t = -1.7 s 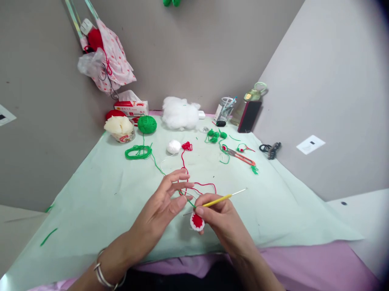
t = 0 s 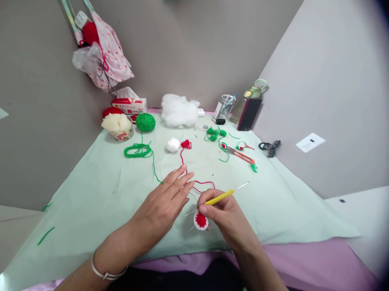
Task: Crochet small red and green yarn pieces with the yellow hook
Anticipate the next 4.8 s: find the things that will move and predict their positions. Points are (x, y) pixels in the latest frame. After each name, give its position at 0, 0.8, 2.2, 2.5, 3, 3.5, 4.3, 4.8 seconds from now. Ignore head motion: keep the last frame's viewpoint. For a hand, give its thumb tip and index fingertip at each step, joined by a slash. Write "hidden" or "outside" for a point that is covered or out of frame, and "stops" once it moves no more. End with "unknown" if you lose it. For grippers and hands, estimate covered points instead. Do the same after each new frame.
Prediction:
yellow crochet hook: (219, 198) (197, 194) (224, 251) (227, 227) (210, 226) (214, 233) (211, 236) (230, 203)
round red and white crochet piece: (201, 220) (181, 218) (193, 203) (188, 202) (185, 194) (188, 197) (187, 200) (189, 204)
green yarn strand: (160, 182) (177, 189) (184, 186) (181, 187) (176, 183) (181, 186) (176, 184) (183, 186)
left hand: (185, 198)/(199, 186) (181, 187)/(187, 168) (193, 199)/(196, 178) (193, 198)/(192, 178) (189, 188)/(185, 171) (192, 191)/(192, 176) (194, 195)/(188, 174) (191, 196)/(194, 179)
right hand: (196, 209)/(200, 210) (177, 206)/(177, 202) (200, 207)/(189, 201) (192, 202)/(187, 201) (195, 206)/(186, 197) (195, 205)/(190, 195) (196, 207)/(186, 198) (212, 201)/(201, 195)

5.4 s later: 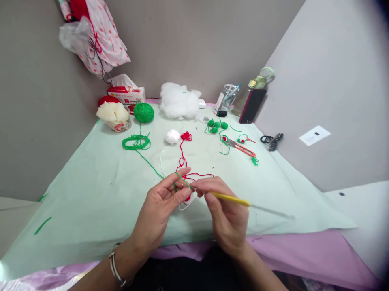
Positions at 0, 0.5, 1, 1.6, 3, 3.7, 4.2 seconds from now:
yellow crochet hook: (232, 199) (229, 185) (223, 201) (220, 186) (232, 212) (232, 209) (236, 181)
round red and white crochet piece: (189, 197) (188, 195) (192, 191) (202, 192) (196, 189) (196, 189) (193, 193)
green yarn strand: (181, 177) (181, 174) (183, 174) (187, 171) (182, 172) stops
left hand: (194, 186)/(190, 167) (194, 184)/(192, 167) (193, 178)/(195, 166) (198, 180)/(201, 167) (198, 187)/(194, 168) (196, 183)/(197, 168) (195, 188)/(196, 172)
right hand: (203, 194)/(191, 187) (212, 184)/(203, 181) (195, 190)/(196, 189) (205, 185)/(207, 184) (205, 192)/(199, 191) (205, 190)/(197, 185) (222, 179)/(210, 184)

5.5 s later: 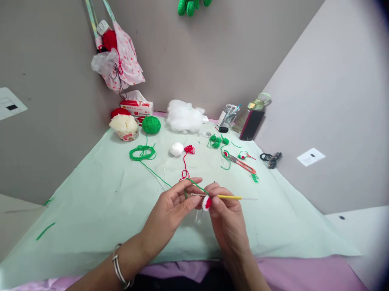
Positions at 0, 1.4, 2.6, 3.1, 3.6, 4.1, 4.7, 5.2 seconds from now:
yellow crochet hook: (226, 197) (228, 229) (248, 208) (231, 222) (229, 213) (233, 209) (228, 214) (230, 213)
round red and white crochet piece: (207, 203) (198, 206) (197, 211) (197, 209) (198, 206) (205, 209) (201, 209) (197, 206)
green yarn strand: (193, 183) (184, 183) (189, 190) (192, 192) (193, 190) (192, 189) (186, 185) (183, 186)
left hand: (204, 194)/(205, 182) (201, 200)/(195, 181) (200, 206)/(200, 185) (200, 197)/(202, 186) (209, 207)/(205, 185) (200, 200)/(204, 184) (199, 201)/(197, 182) (198, 203)/(195, 183)
right hand: (214, 198)/(212, 196) (206, 205)/(198, 201) (227, 208)/(218, 208) (209, 205)/(203, 200) (204, 203)/(199, 200) (205, 201)/(206, 198) (203, 200)/(200, 196) (203, 200)/(200, 197)

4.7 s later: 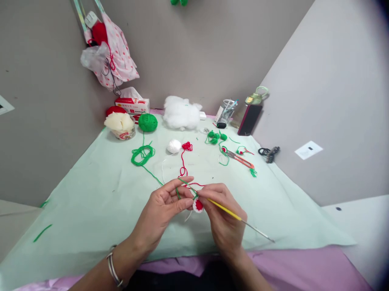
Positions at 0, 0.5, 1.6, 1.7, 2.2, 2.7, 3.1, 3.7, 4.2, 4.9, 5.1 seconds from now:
yellow crochet hook: (226, 209) (227, 208) (210, 248) (233, 228) (206, 239) (229, 202) (229, 189) (227, 192) (233, 191) (212, 246) (213, 244)
round red and white crochet piece: (198, 205) (195, 203) (193, 205) (192, 204) (189, 202) (194, 205) (189, 207) (193, 203) (192, 204) (193, 201) (195, 201)
right hand: (201, 196)/(198, 193) (200, 196)/(197, 194) (198, 211)/(187, 206) (207, 208)/(197, 202) (196, 207)/(186, 199) (206, 196)/(198, 194) (216, 188)/(210, 190) (208, 190)/(201, 190) (215, 191)/(206, 197) (199, 210)/(186, 202) (199, 209)/(189, 204)

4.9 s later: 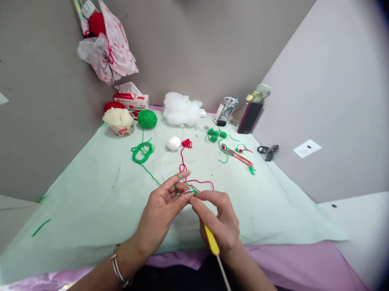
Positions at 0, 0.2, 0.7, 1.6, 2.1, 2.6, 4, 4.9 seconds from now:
yellow crochet hook: (211, 240) (212, 239) (235, 201) (230, 194) (226, 184) (224, 199) (241, 206) (212, 250)
round red and white crochet piece: (193, 197) (194, 197) (198, 199) (196, 198) (190, 205) (195, 199) (193, 198) (190, 200)
green yarn strand: (181, 179) (186, 182) (185, 181) (185, 179) (188, 185) (183, 178) stops
left hand: (195, 191)/(190, 172) (195, 190)/(195, 176) (198, 194)/(197, 175) (200, 192)/(197, 173) (198, 197)/(201, 180) (198, 194)/(196, 175) (197, 195)/(196, 177) (189, 187)/(192, 173)
right hand: (198, 205)/(186, 197) (198, 205)/(189, 199) (212, 193)/(203, 193) (210, 191)/(202, 189) (217, 182)/(211, 188) (200, 193)/(198, 189) (214, 199)/(203, 200) (198, 215)/(186, 207)

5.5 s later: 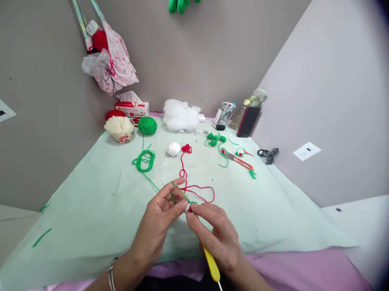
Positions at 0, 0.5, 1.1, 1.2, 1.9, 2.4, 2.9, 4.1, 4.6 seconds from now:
yellow crochet hook: (211, 263) (215, 264) (212, 254) (219, 255) (246, 209) (233, 196) (233, 234) (226, 203) (230, 198)
round red and white crochet piece: (190, 209) (194, 208) (199, 210) (197, 210) (187, 203) (194, 209) (192, 207) (196, 209) (200, 212)
green yarn strand: (177, 187) (179, 188) (187, 188) (191, 193) (183, 190) stops
left hand: (191, 196)/(186, 179) (193, 206)/(190, 182) (202, 206)/(198, 181) (201, 203)/(201, 185) (193, 197)/(195, 186) (196, 202)/(196, 186) (195, 204)/(193, 186) (198, 206)/(196, 186) (194, 204)/(196, 188)
right hand: (197, 223)/(184, 219) (200, 226)/(188, 217) (202, 216)/(191, 213) (204, 219)/(193, 214) (216, 202)/(209, 199) (217, 197)/(208, 198) (207, 216)/(196, 212) (204, 203)/(197, 203) (212, 201)/(205, 204)

